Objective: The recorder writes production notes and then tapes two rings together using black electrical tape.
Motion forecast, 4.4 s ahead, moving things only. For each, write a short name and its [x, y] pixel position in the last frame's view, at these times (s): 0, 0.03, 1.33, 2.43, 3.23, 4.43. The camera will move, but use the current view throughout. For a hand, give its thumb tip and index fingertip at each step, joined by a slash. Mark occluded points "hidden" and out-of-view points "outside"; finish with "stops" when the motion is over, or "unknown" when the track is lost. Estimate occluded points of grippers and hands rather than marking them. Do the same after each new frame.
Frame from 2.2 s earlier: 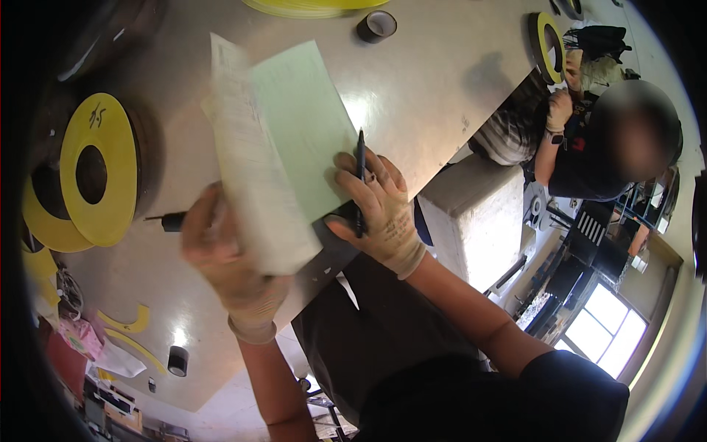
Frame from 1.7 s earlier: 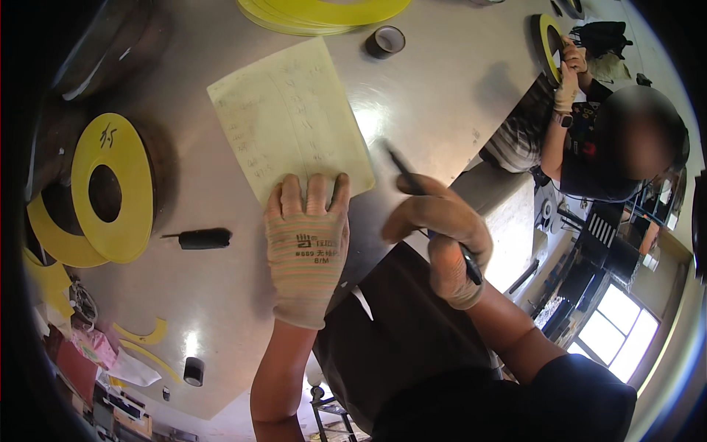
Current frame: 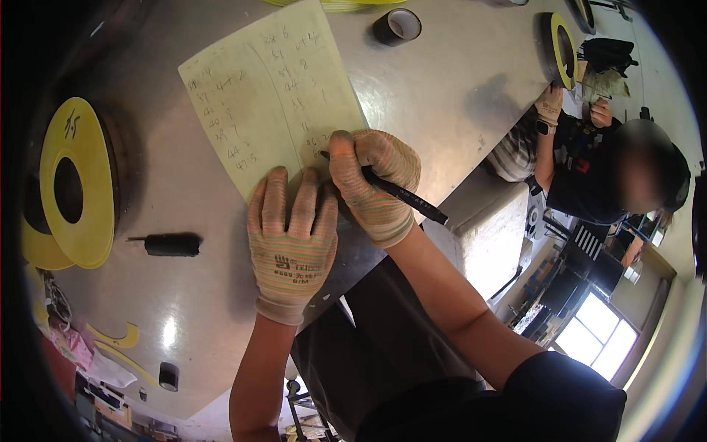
pale yellow paper notebook: [276, 102] [276, 102] [276, 102] [276, 102] [276, 102] [299, 147]
black pen: [387, 188] [388, 189] [361, 345] [326, 191] [334, 189] [349, 198]
left hand: [320, 220]/[325, 189] [320, 220]/[325, 189] [345, 214]/[329, 176] [317, 236]/[315, 219] [314, 238]/[313, 214] [277, 148]/[234, 163]
right hand: [326, 151]/[348, 162] [327, 152]/[349, 163] [260, 213]/[289, 187] [257, 172]/[289, 183] [264, 161]/[290, 174] [330, 170]/[342, 131]

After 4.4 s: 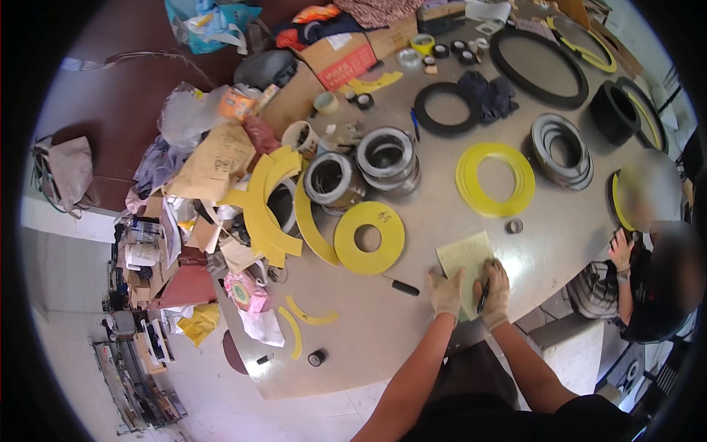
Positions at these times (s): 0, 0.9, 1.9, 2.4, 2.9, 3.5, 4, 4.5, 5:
pale yellow paper notebook: [467, 271] [378, 100] [344, 101] stops
small black-handled knife: [403, 287] [403, 287] [403, 287] [387, 304] [344, 307] stops
left hand: [459, 267]/[435, 268] [350, 102]/[349, 104] [359, 299]/[360, 287] [395, 314]/[398, 300] [376, 346]/[369, 335] [395, 333]/[397, 316] [551, 375]/[580, 353] [466, 297]/[459, 276] [455, 300]/[446, 282]
right hand: [478, 282]/[487, 266] [404, 116]/[408, 85] [432, 311]/[433, 304] [423, 292]/[422, 274] [374, 269]/[367, 251] [375, 269]/[372, 258] [403, 297]/[394, 273] [504, 296]/[502, 282] [540, 170]/[552, 150]

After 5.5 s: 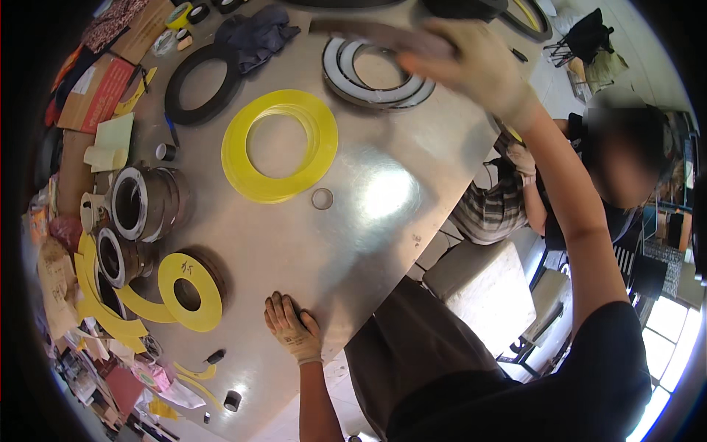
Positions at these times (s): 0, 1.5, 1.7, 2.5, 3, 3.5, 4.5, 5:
grey metal ring: [383, 36] [303, 311] [303, 311] [303, 311] [296, 312] [307, 307] [305, 310] [316, 310]
flat yellow ring: [279, 145] [282, 139] [274, 140] [301, 298] [293, 307] [304, 303] [303, 307] [314, 308]
left hand: [302, 313]/[284, 298] [390, 303]/[388, 294] [399, 297]/[398, 288] [383, 306]/[385, 300] [329, 352]/[321, 348] [283, 312]/[262, 307] [339, 340]/[325, 329] [355, 350]/[340, 343]
right hand: [399, 79]/[416, 46] [311, 177]/[305, 154] [300, 179]/[297, 155] [341, 343]/[314, 336] [337, 336]/[316, 329] [362, 335]/[340, 334] [357, 342]/[339, 331] [367, 350]/[348, 341]

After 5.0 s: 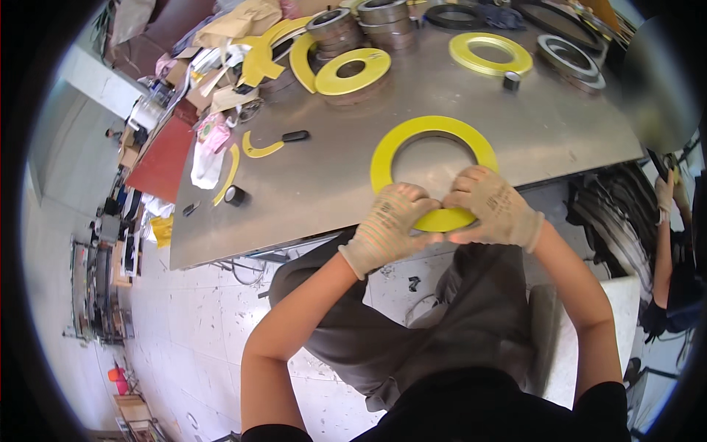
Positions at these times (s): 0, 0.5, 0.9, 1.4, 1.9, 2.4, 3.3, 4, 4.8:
grey metal ring: [433, 177] [433, 178] [436, 179] [436, 179] [427, 190] [432, 184] [434, 184] [439, 188] [461, 184]
flat yellow ring: [433, 173] [434, 178] [437, 177] [437, 177] [428, 188] [433, 182] [434, 183] [439, 186] [461, 182]
roll of black electrical tape: [234, 196] [238, 196] [260, 206] [517, 203] [450, 215] [452, 212] [451, 205] [454, 202] [478, 234]
left hand: [437, 241]/[437, 202] [256, 187]/[242, 171] [272, 204]/[260, 190] [428, 253]/[412, 202] [411, 259]/[422, 221] [411, 245]/[414, 187] [423, 243]/[423, 214] [421, 204]/[420, 193] [441, 264]/[429, 216]
right hand: [455, 242]/[448, 205] [458, 218]/[436, 198] [532, 337]/[504, 329] [499, 245]/[505, 213] [467, 244]/[454, 210] [465, 244]/[453, 210] [463, 245]/[451, 203] [464, 247]/[455, 200] [465, 288]/[469, 248]

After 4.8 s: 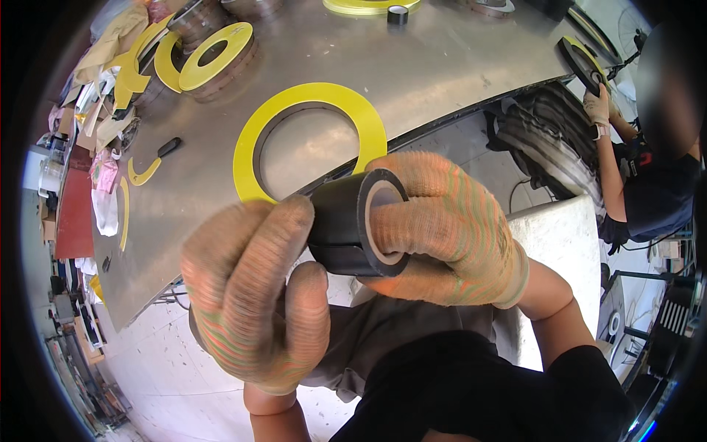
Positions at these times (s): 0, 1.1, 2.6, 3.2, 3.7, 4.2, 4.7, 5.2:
grey metal ring: [310, 154] [310, 154] [309, 151] [314, 145] [313, 166] stops
flat yellow ring: [310, 150] [310, 150] [310, 148] [315, 142] [313, 163] [314, 164] stops
roll of black electrical tape: [357, 223] [403, 289] [350, 251] [354, 228] stops
left hand: [315, 281]/[272, 220] [392, 323]/[358, 281] [321, 197]/[310, 195] [323, 209]/[309, 195] [332, 250]/[312, 209] [330, 226]/[322, 207] [277, 219]/[309, 207] [282, 215]/[305, 215]
right hand: [375, 282]/[359, 235] [381, 325]/[382, 288] [350, 278]/[352, 249] [362, 215]/[357, 194] [373, 220]/[355, 191] [375, 224]/[354, 191] [371, 218]/[349, 188] [464, 292]/[448, 265]

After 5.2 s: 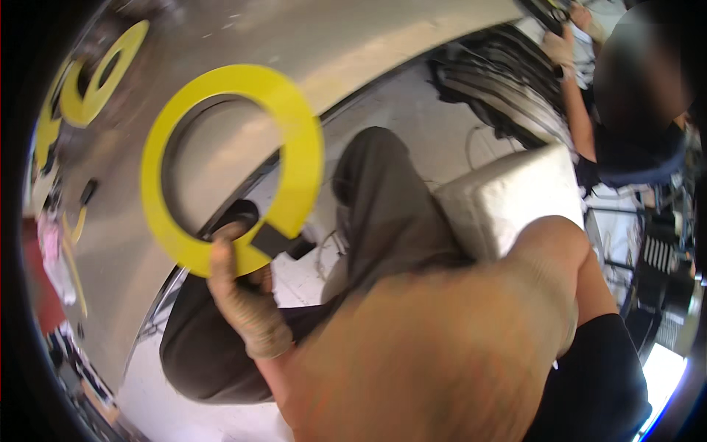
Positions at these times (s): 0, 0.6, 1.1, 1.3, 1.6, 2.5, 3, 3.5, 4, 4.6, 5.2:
grey metal ring: [233, 172] [238, 180] [246, 201] [244, 202] [232, 190] [230, 205] [232, 210] [236, 196] [229, 216] [239, 202] [204, 193]
flat yellow ring: [232, 170] [237, 178] [245, 199] [243, 199] [232, 188] [229, 203] [231, 208] [235, 194] [228, 214] [239, 199] [203, 191]
roll of black electrical tape: [300, 245] [306, 248] [279, 225] [273, 227] [254, 218] [269, 213] [252, 231] [236, 238] [261, 226] [244, 249] [285, 255]
left hand: [212, 239]/[241, 227] [223, 241]/[256, 229] [246, 270]/[272, 257] [250, 267]/[274, 249] [233, 259]/[251, 236] [230, 264]/[257, 247] [230, 278]/[241, 256] [219, 264]/[241, 237] [224, 272]/[251, 260] [232, 267]/[248, 247] [183, 260]/[218, 237]
right hand: [447, 291]/[422, 263] [321, 273]/[315, 232] [299, 235]/[287, 212] [313, 235]/[286, 218] [351, 210]/[325, 221] [297, 233]/[273, 210] [321, 247]/[297, 235] [240, 241]/[236, 257] [292, 234]/[261, 212] [228, 221]/[242, 257] [282, 259]/[283, 246]

